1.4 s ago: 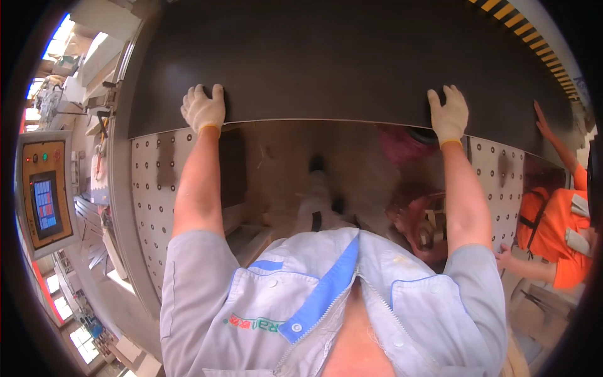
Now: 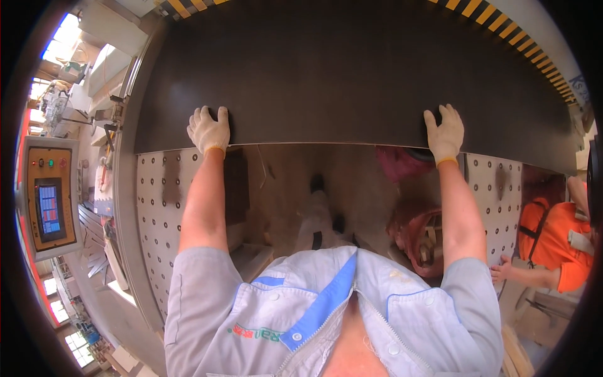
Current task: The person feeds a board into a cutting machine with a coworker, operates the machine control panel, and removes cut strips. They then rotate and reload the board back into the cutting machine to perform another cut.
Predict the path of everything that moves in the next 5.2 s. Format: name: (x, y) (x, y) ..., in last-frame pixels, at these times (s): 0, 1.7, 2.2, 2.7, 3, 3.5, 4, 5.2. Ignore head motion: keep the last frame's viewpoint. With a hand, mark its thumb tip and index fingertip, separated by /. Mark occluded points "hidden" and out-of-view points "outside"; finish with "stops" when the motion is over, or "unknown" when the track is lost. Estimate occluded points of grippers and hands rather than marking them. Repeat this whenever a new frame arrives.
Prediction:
large black laminated board stack: (334, 66) (290, 58) (291, 57) (300, 55) (291, 56) (292, 56) (334, 44) (341, 61)

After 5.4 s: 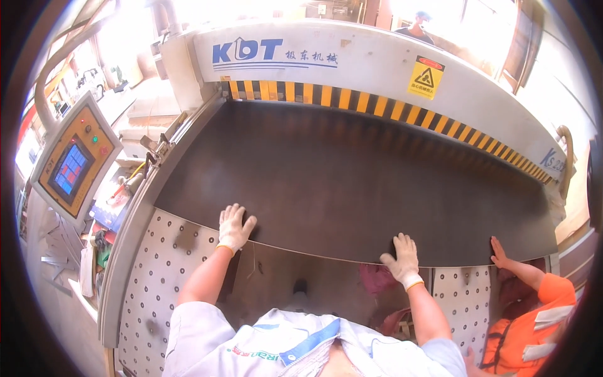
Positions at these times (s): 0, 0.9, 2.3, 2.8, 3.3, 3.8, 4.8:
large black laminated board stack: (347, 177) (337, 136) (335, 124) (331, 126) (328, 117) (344, 116) (366, 121)
left hand: (253, 219)/(241, 208) (280, 153)/(268, 144) (300, 109)/(287, 108) (300, 107)/(289, 106) (301, 106)/(290, 101) (208, 150)/(201, 138) unknown
right hand: (382, 257)/(397, 237) (391, 183)/(404, 177) (385, 127)/(395, 126) (385, 124)/(392, 126) (381, 125)/(395, 127) (362, 124)/(374, 129) (363, 126)/(381, 128)

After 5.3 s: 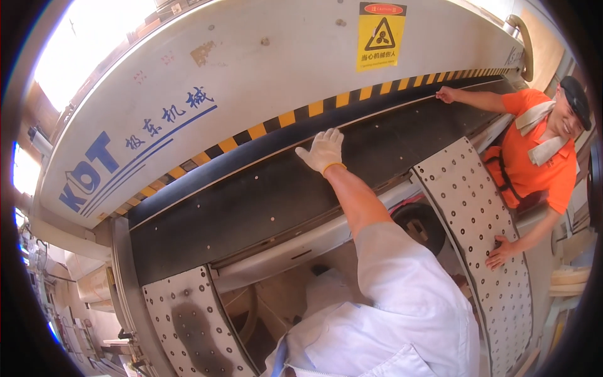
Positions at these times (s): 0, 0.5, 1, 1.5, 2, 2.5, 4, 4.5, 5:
left hand: outside (208, 348)/(195, 348) (207, 347)/(197, 350) (221, 342)/(210, 348) (194, 323)/(181, 328) (181, 253)/(168, 247) (200, 202)/(190, 193) stops
right hand: (300, 149)/(324, 133) (308, 147)/(331, 141) (305, 145)/(329, 136) (302, 144)/(328, 135) (308, 143)/(334, 134) (319, 165)/(336, 149) (321, 191)/(338, 171) stops

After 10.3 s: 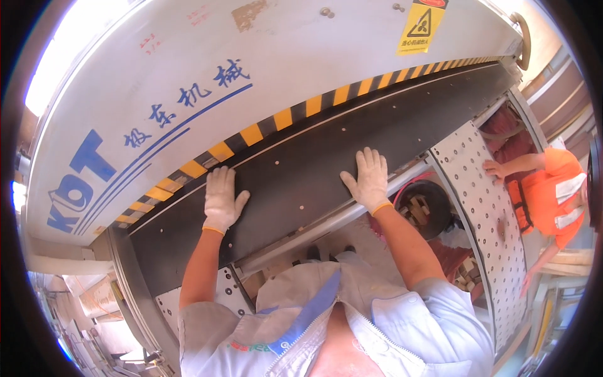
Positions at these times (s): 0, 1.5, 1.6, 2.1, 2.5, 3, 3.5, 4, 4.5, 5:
large black laminated board stack: (271, 143) (271, 143) (271, 143) (271, 143) (271, 143) (271, 143) (271, 143) (271, 143) outside outside
long narrow black offcut strip: hidden (340, 336) (334, 347) (395, 372) (418, 376) outside outside hidden hidden hidden
left hand: (243, 190)/(229, 170) (352, 373)/(333, 360) outside/(323, 369) (402, 375)/(382, 366) outside outside outside outside outside outside
right hand: (346, 175)/(362, 151) (454, 231)/(436, 225) (448, 242)/(430, 237) outside (475, 343)/(473, 340) (520, 305)/(525, 292) (503, 348)/(504, 340) outside outside outside

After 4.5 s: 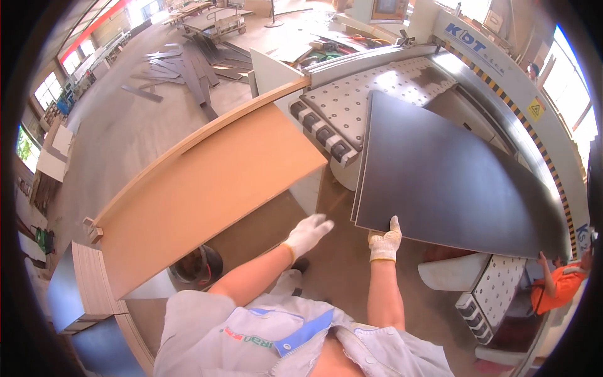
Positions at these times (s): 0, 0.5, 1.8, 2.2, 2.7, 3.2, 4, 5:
large black laminated board stack: (466, 184) (424, 182) (229, 312) (220, 351) (228, 355) (208, 292) (143, 280) (183, 268)
left hand: (332, 225)/(324, 218) (341, 221)/(340, 225) (166, 367)/(170, 358) (155, 372)/(155, 362) (153, 356)/(155, 352) (156, 320)/(163, 316) (111, 249)/(112, 239) (95, 230)/(100, 230)
right hand: (398, 217)/(393, 212) (364, 253)/(359, 246) outside outside outside (261, 356)/(263, 347) (201, 372)/(207, 364) (185, 376)/(194, 374)

